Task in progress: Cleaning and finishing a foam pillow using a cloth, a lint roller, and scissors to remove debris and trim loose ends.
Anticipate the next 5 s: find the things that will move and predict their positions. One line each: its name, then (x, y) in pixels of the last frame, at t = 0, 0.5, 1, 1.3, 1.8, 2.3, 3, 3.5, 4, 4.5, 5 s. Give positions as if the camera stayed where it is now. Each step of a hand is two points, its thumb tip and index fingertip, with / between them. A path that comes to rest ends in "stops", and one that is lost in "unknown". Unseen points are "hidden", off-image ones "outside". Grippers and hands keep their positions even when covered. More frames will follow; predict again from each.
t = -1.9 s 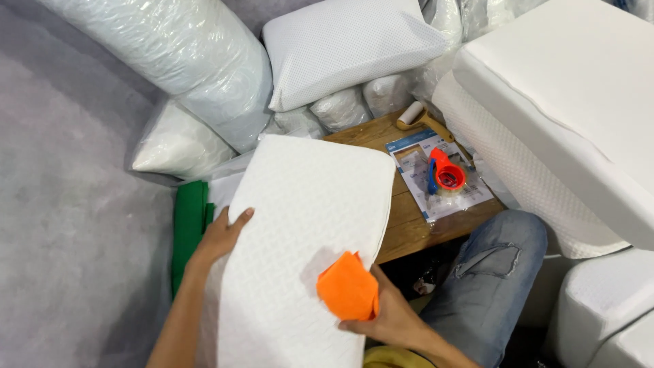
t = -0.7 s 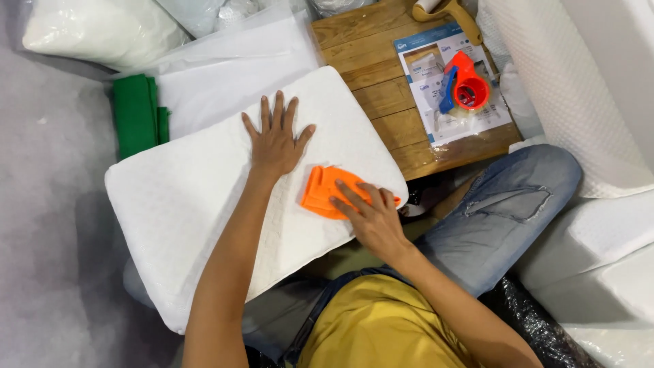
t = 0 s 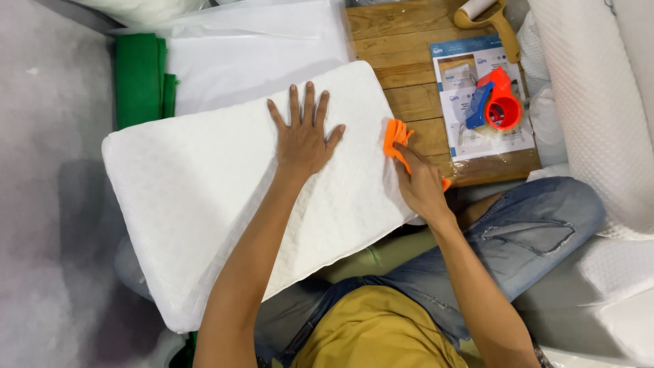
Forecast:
white foam pillow: (255, 192) (262, 190) (258, 189) (255, 193) (263, 197) (262, 197) (261, 197) (260, 199) (264, 203) (261, 196) (261, 195)
orange cloth: (401, 143) (356, 49) (390, 148) (383, 155) stops
red and blue tape dispenser: (495, 102) (495, 102) (495, 102) (495, 102) (495, 102) (489, 98) (487, 92) (493, 81) (460, 36) (439, 42) (451, 50)
left hand: (343, 124)/(325, 96) (342, 129)/(323, 95) (344, 127)/(323, 93) (333, 129)/(329, 124) (398, 243)/(406, 231) (401, 241)/(407, 233) (402, 238)/(402, 233) (400, 239)/(401, 233) (401, 240)/(401, 234) (401, 238)/(401, 231) (395, 234)/(403, 230)
right hand: (396, 163)/(391, 145) (376, 59)/(362, 44) (409, 137)/(412, 121) (401, 145)/(406, 128) (433, 139)/(438, 124) (494, 107)/(500, 107) (483, 99)/(490, 102) (491, 94)/(497, 96) (451, 54)/(462, 61) (441, 52)/(451, 44) (487, 105)/(488, 110)

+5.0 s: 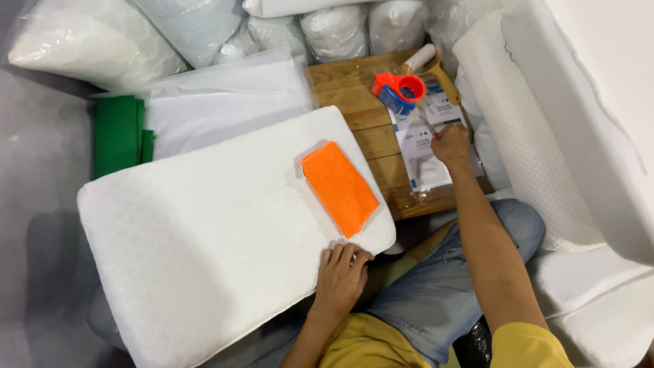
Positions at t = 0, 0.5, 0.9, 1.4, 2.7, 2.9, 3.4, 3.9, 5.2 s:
white foam pillow: (233, 235) (237, 231) (240, 230) (247, 224) (249, 221) (249, 222) (253, 225) (247, 221) (263, 221)
red-handled scissors: (433, 132) (440, 140) (421, 224) (420, 247) (403, 247) (402, 246) (424, 241) (413, 246) (398, 160)
left hand: (362, 263)/(369, 258) (369, 260)/(373, 255) (377, 249)/(377, 257) (382, 250)/(378, 251) (379, 248)/(375, 247) (380, 249)/(373, 248) (376, 257)/(362, 265) (368, 260)/(372, 253) (157, 262)/(77, 274)
right hand: (438, 138)/(440, 143) (447, 149)/(452, 144) (432, 241)/(434, 219) (437, 255)/(427, 236) (419, 247)/(406, 237) (418, 247)/(405, 238) (443, 249)/(430, 230) (431, 251)/(417, 234) (384, 165)/(393, 162)

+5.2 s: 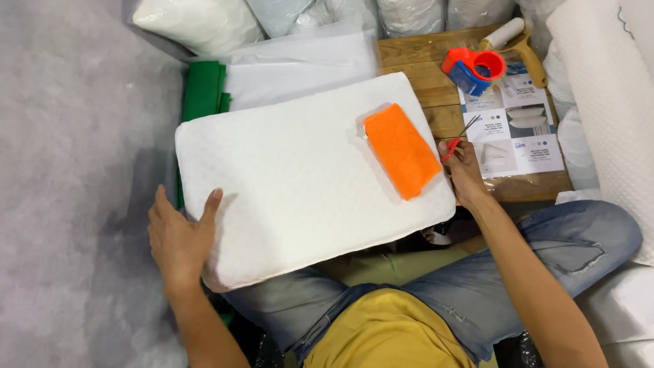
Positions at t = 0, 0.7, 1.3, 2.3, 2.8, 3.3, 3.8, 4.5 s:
white foam pillow: (312, 179) (308, 90) (304, 95) (312, 96) stops
red-handled scissors: (458, 138) (433, 62) (443, 148) (426, 156) (420, 153) (420, 153) (428, 153) (450, 137)
left hand: (219, 190)/(159, 191) (217, 114)/(216, 102) (387, 153)/(384, 148) (389, 143)/(387, 143) (389, 144)/(386, 143) (388, 146)/(386, 144) (382, 142)/(382, 147) (383, 158)/(384, 151)
right hand: (442, 141)/(451, 141) (415, 73)/(434, 62) (448, 159)/(443, 137) (444, 164)/(434, 147) (433, 163)/(426, 142) (434, 162)/(426, 143) (443, 166)/(435, 141) (461, 148)/(457, 129)

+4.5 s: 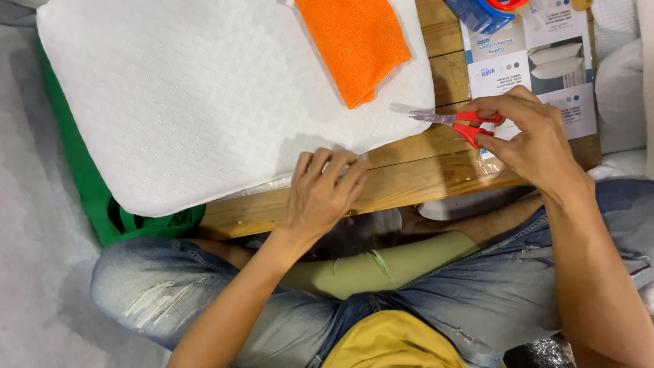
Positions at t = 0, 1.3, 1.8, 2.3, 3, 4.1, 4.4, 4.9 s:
white foam pillow: (235, 86) (234, 86) (236, 86) (246, 86) (233, 81) (246, 65) stops
red-handled scissors: (455, 121) (458, 118) (457, 114) (460, 103) (484, 82) (499, 85) (496, 91) (445, 146)
left hand: (362, 167)/(363, 163) (361, 140)/(359, 142) (409, 236)/(428, 214) (317, 142)/(334, 150) (346, 133)/(365, 140) (82, 156)/(70, 157) (91, 150)/(95, 152) (132, 130)/(114, 116)
right hand: (471, 134)/(466, 110) (475, 130)/(470, 105) (473, 126)/(472, 105) (475, 117)/(477, 90) (490, 100)/(498, 73) (476, 103)/(507, 71) (473, 105)/(487, 103) (445, 152)/(464, 141)

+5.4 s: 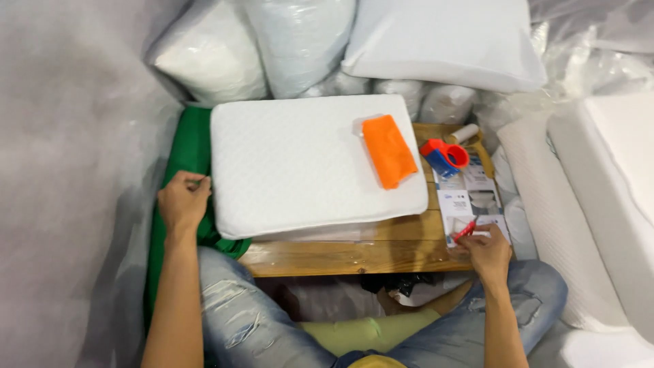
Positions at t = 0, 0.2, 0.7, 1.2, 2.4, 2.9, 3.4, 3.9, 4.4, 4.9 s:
orange cloth: (388, 150) (388, 150) (388, 150) (398, 147) (452, 183) (513, 220) (486, 211) (492, 205) stops
red-handled scissors: (468, 229) (488, 219) (462, 205) (470, 200) stops
lint roller with tan handle: (471, 141) (471, 141) (471, 141) (471, 141) (471, 141) (471, 141) (471, 141) (471, 141) (471, 141) (490, 130)
left hand: (207, 179)/(201, 180) (205, 183)/(200, 182) (208, 182)/(195, 188) (229, 176)/(205, 175) (320, 186)/(305, 165) (319, 186)/(304, 165) (319, 186)/(304, 165) (319, 186)/(303, 166) (319, 186)/(304, 162) (321, 184)/(305, 161)
right hand: (455, 238)/(475, 230) (482, 232)/(499, 229) (468, 224)/(470, 222) (379, 182)/(390, 145) (442, 205)/(441, 194) (512, 222)/(513, 214) (485, 216)/(501, 220) (492, 215)/(501, 213) (493, 168)/(492, 152) (487, 162)/(487, 145)

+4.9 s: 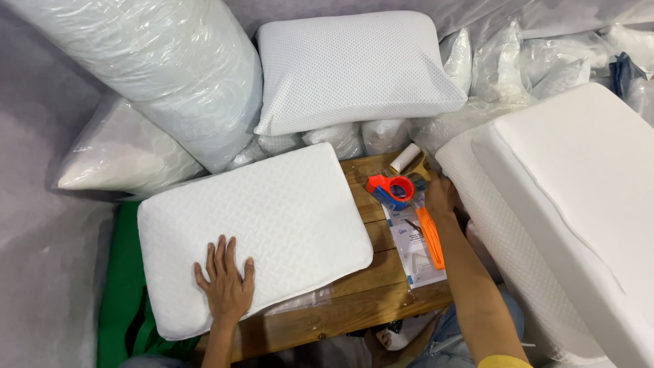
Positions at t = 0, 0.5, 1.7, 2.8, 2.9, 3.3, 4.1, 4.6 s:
white foam pillow: (253, 239) (253, 239) (261, 234) (254, 237) (253, 238) (257, 238) (282, 272) (271, 277)
lint roller with tan handle: (414, 164) (413, 158) (374, 229) (328, 227) (367, 217) (368, 214) (389, 282) (376, 275)
left hand: (249, 260)/(232, 238) (249, 260)/(232, 238) (184, 270)/(161, 255) (168, 274)/(162, 258) (167, 273)/(160, 258) (162, 256)/(152, 261) (171, 280)/(164, 276) (188, 282)/(172, 260)
right hand: (434, 186)/(430, 167) (431, 177)/(425, 163) (403, 227)/(390, 219) (347, 226)/(338, 211) (384, 217)/(381, 201) (364, 231)/(369, 218) (398, 305)/(406, 290) (396, 287)/(401, 273)

